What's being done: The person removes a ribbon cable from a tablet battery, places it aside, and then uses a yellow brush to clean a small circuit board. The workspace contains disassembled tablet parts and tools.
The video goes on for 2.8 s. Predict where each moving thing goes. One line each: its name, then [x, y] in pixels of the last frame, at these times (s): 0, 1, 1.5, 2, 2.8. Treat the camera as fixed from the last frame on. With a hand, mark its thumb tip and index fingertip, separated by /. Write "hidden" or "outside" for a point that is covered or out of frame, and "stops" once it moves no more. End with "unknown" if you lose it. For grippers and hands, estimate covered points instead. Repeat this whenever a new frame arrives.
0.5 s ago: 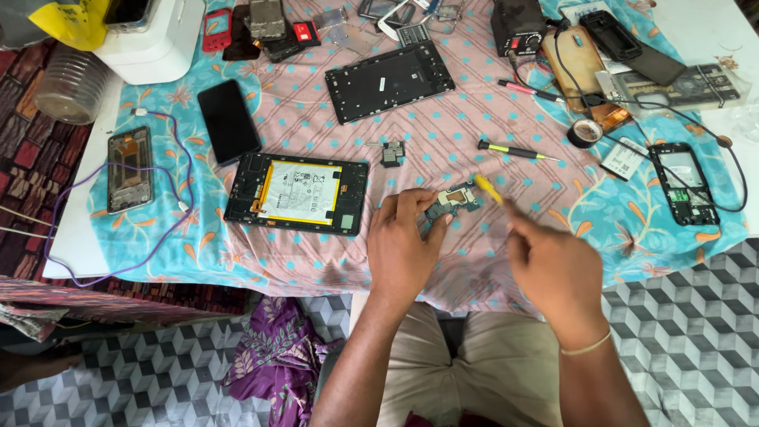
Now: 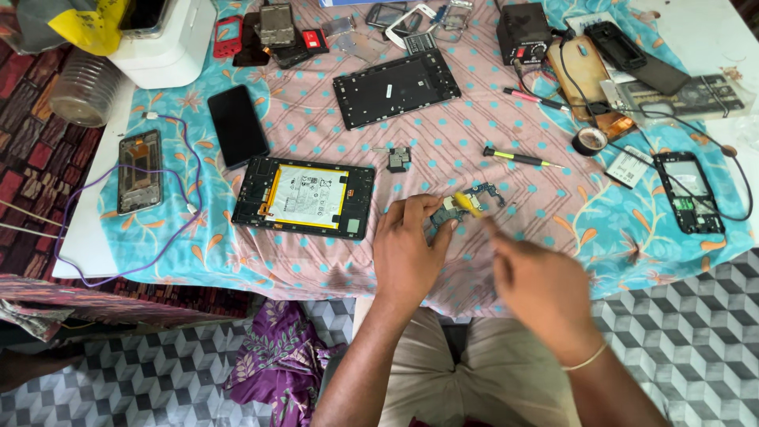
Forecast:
yellow brush: [476, 211] [481, 212] [482, 211] [464, 225] [457, 220]
left hand: [453, 224]/[434, 203] [437, 222]/[421, 198] [440, 225]/[423, 197] [438, 235]/[411, 184] [440, 238]/[423, 195]
right hand: [502, 249]/[486, 215] [500, 265]/[491, 228] [506, 266]/[493, 230] [498, 267]/[478, 234] [490, 259]/[475, 233]

